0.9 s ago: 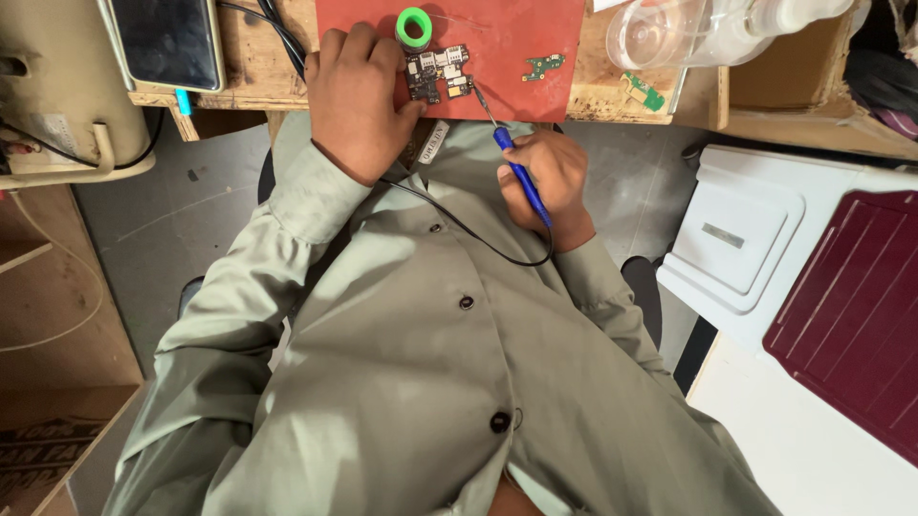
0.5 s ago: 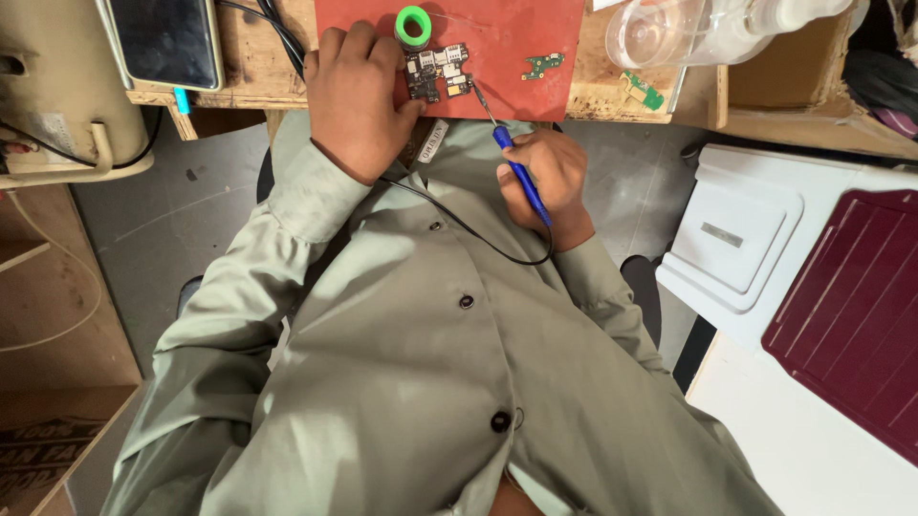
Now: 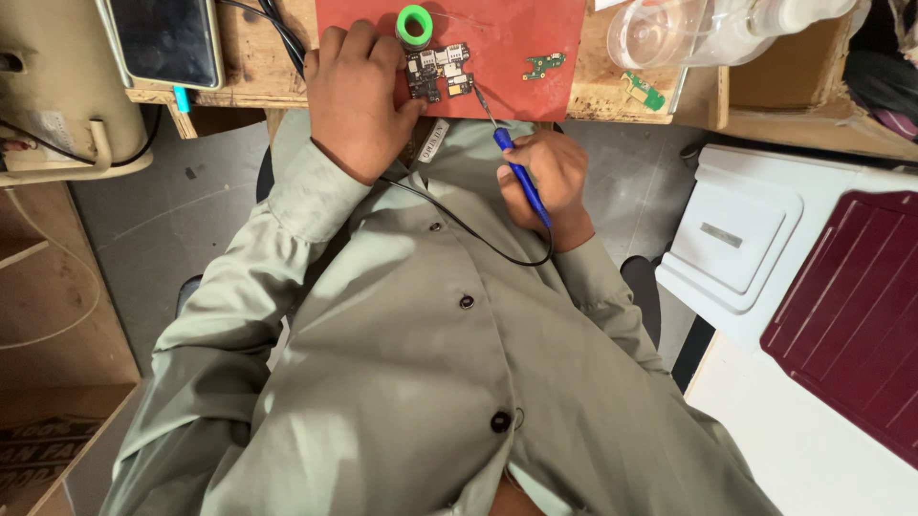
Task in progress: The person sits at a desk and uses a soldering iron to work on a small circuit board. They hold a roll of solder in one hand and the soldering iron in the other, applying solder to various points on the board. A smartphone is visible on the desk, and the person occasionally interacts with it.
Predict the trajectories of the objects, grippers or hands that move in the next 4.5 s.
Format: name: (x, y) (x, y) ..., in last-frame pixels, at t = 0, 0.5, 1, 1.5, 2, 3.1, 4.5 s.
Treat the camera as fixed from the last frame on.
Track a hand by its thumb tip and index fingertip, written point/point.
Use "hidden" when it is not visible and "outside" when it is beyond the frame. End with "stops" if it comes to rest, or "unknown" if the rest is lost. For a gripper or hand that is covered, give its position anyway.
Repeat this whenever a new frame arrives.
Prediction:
left hand: (417, 107)/(397, 66) (416, 106)/(398, 68) (417, 107)/(397, 68) (417, 108)/(397, 67) (417, 108)/(398, 65) (417, 110)/(400, 58) (410, 62)/(406, 7)

